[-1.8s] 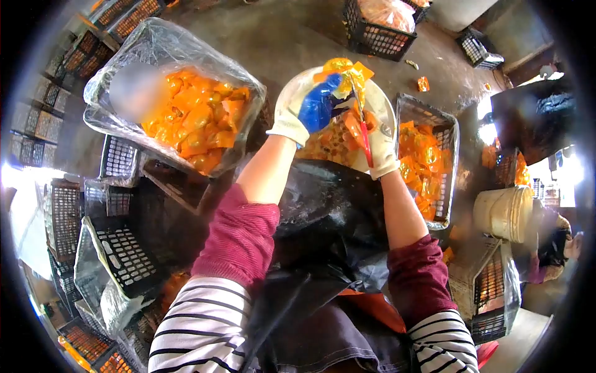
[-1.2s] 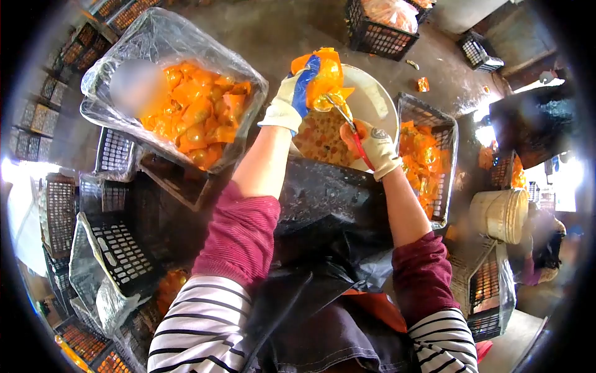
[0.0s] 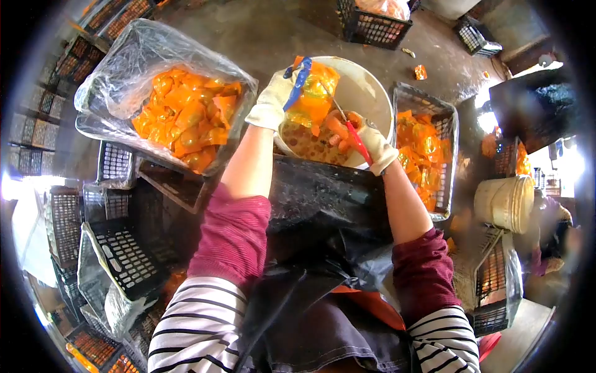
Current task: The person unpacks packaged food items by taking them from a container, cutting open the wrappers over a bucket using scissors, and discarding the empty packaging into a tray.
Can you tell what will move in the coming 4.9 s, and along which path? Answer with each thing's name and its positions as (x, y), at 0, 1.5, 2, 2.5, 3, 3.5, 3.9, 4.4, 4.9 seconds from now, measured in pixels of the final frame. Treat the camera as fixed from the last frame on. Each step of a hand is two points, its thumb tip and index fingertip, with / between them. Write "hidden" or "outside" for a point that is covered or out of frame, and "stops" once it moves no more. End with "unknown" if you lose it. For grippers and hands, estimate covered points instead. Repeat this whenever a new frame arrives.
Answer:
orange double food packet: (313, 93) (326, 95) (324, 98) (329, 97) (315, 79) (300, 80) (305, 70) hidden hidden
left hand: (308, 64)/(303, 75) (320, 88)/(317, 83) (322, 89)/(314, 83) (327, 105)/(317, 105) (309, 85)/(302, 78) (302, 75)/(297, 75) (316, 59)/(317, 55) (274, 83)/(276, 70) (214, 118)/(202, 109)
right hand: (332, 127)/(331, 118) (335, 120)/(336, 124) (337, 122)/(340, 122) (342, 126)/(343, 120) (342, 124)/(344, 118) (350, 115)/(353, 114) (345, 122)/(351, 123) (353, 125)/(352, 125) (342, 127)/(353, 120)

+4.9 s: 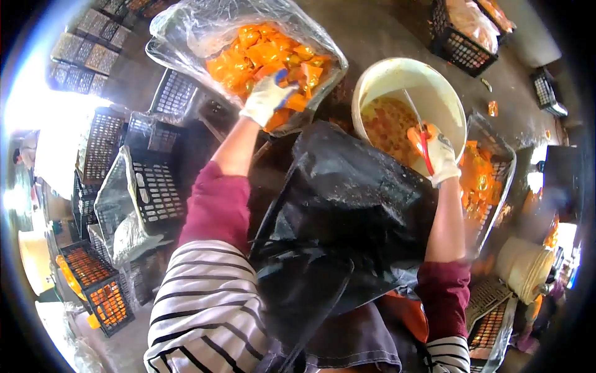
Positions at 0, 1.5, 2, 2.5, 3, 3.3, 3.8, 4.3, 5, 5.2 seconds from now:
red-handled scissors: (423, 133) (426, 134) (427, 130) (428, 128) (423, 133) (431, 130) (426, 127) (471, 156) (453, 126) (446, 140)
orange food packet: hidden (394, 74) (416, 84) (420, 89) (415, 103) (426, 95) (421, 93) (501, 143) hidden hidden
orange food packet: hidden hidden hidden hidden hidden hidden hidden hidden (279, 86) (311, 66)
left hand: (293, 86)/(281, 74) (380, 50)/(392, 55) (404, 63)/(413, 66) (404, 93)/(404, 92) (400, 89)/(394, 79) (412, 75)/(409, 74) (407, 85)/(401, 80) (271, 65)/(275, 63) (274, 73)/(282, 70) (308, 56)/(309, 51)
right hand: (414, 134)/(424, 130) (414, 131)/(418, 127) (418, 126)/(416, 125) (417, 126)/(417, 123) (422, 128)/(426, 119) (418, 126)/(416, 130) (417, 125)/(416, 126) (491, 142)/(475, 125) (472, 120)/(457, 105) (460, 123)/(442, 112)

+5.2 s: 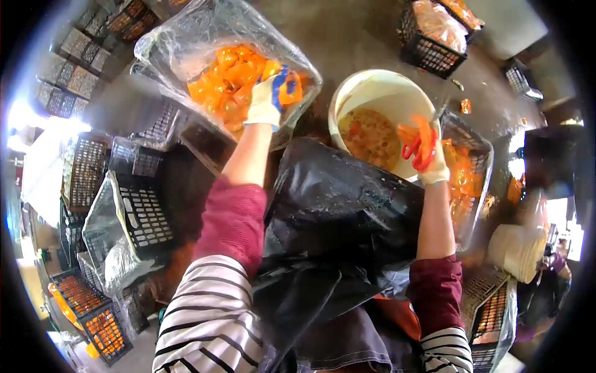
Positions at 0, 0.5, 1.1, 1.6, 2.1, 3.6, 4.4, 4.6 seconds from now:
red-handled scissors: (421, 143) (400, 141) (401, 136) (398, 136) (401, 132) (443, 139) (463, 150) (462, 147)
orange food packet: (288, 86) (372, 93) (393, 95) (386, 100) (392, 92) hidden hidden hidden
left hand: (285, 76)/(286, 71) (373, 76)/(378, 79) (389, 112)/(390, 94) (369, 106)/(369, 97) (392, 86)/(392, 89) (287, 106)/(278, 97) (279, 110)/(276, 99) (279, 108)/(276, 100)
right hand: (432, 125)/(415, 117) (388, 142)/(390, 131) (394, 132)/(397, 129) (394, 138)/(394, 131) (393, 131)/(383, 127) (459, 126)/(439, 113) (481, 142)/(469, 128) (477, 137)/(464, 122)

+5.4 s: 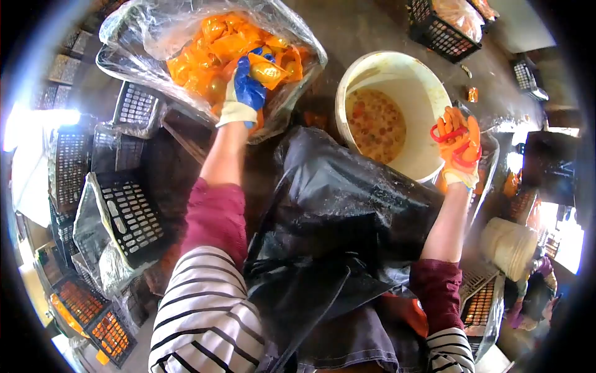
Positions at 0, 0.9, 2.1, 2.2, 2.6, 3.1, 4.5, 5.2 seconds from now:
red-handled scissors: (458, 138) (441, 136) (418, 136) (413, 121) (401, 95) (423, 104) (404, 120) (409, 121)
orange food packet: (265, 71) (434, 110) (390, 132) (408, 127) (380, 116) (383, 107) (371, 60) (398, 83)
left hand: (245, 59)/(257, 51) (413, 97)/(412, 95) (409, 122)/(400, 117) (425, 130)/(421, 118) (397, 96)/(403, 87) (373, 83)/(384, 88) (347, 29)/(367, 34) (393, 45)/(404, 56)
right hand: (474, 123)/(459, 112) (446, 122)/(437, 110) (410, 134)/(408, 124) (401, 131)/(408, 120) (405, 101)/(398, 105) (412, 117)/(407, 115) (391, 119)/(390, 112) (407, 123)/(401, 118)

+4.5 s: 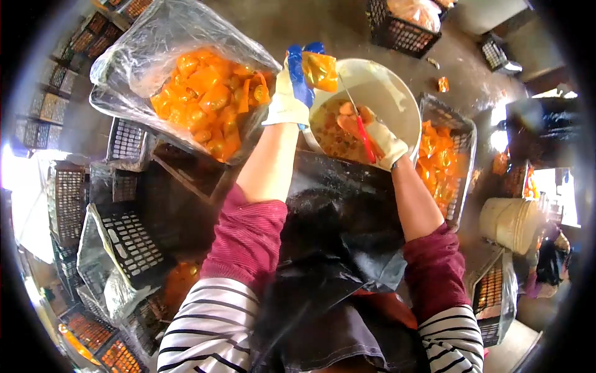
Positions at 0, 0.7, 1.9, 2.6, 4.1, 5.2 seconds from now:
red-handled scissors: (359, 119) (366, 119) (385, 122) (418, 119) (368, 123) (364, 119)
orange food packet: (319, 72) (346, 87) (363, 88) hidden hidden hidden
left hand: (292, 50)/(313, 49) (333, 54)/(349, 62) (355, 85)/(357, 78) (248, 97)/(229, 87) (336, 61)/(346, 74) (331, 92)/(326, 89)
right hand: (346, 121)/(346, 115) (364, 121)/(358, 118) (381, 127)/(370, 123) (430, 99)/(407, 90) (362, 126)/(363, 117) (361, 118)/(362, 113)

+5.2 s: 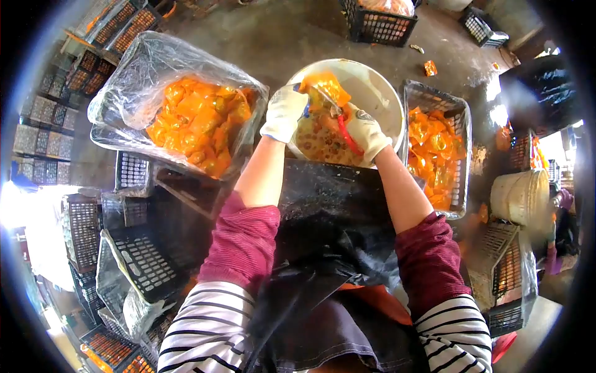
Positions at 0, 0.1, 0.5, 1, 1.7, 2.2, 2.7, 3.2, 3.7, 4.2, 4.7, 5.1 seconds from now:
red-handled scissors: (339, 117) (341, 117) (343, 110) (349, 111) (397, 103) (370, 108) (356, 117) (349, 112) (347, 112) (343, 117) (343, 115) (347, 114)
orange food packet: hidden hidden hidden hidden hidden (234, 105) (303, 78) (314, 80) (319, 74) (329, 89) (327, 85) (333, 82)
left hand: (303, 97)/(300, 95) (304, 94)/(299, 91) (321, 77)/(321, 75) (311, 85)/(309, 81) (259, 100)/(245, 94) (234, 109)/(228, 100) (288, 63)/(299, 64) (311, 75)/(310, 67) (318, 92)/(319, 84) (307, 94)/(306, 92) (322, 74)/(321, 77) (317, 82)/(312, 74)
right hand: (335, 116)/(337, 111) (334, 116)/(337, 112) (331, 114)/(329, 120) (349, 106)/(348, 103) (408, 82)/(385, 76) (382, 93)/(359, 85) (344, 118)/(343, 112) (338, 116)/(340, 115) (336, 115)/(338, 111) (340, 115)/(339, 109) (328, 111)/(328, 117) (338, 116)/(340, 115)

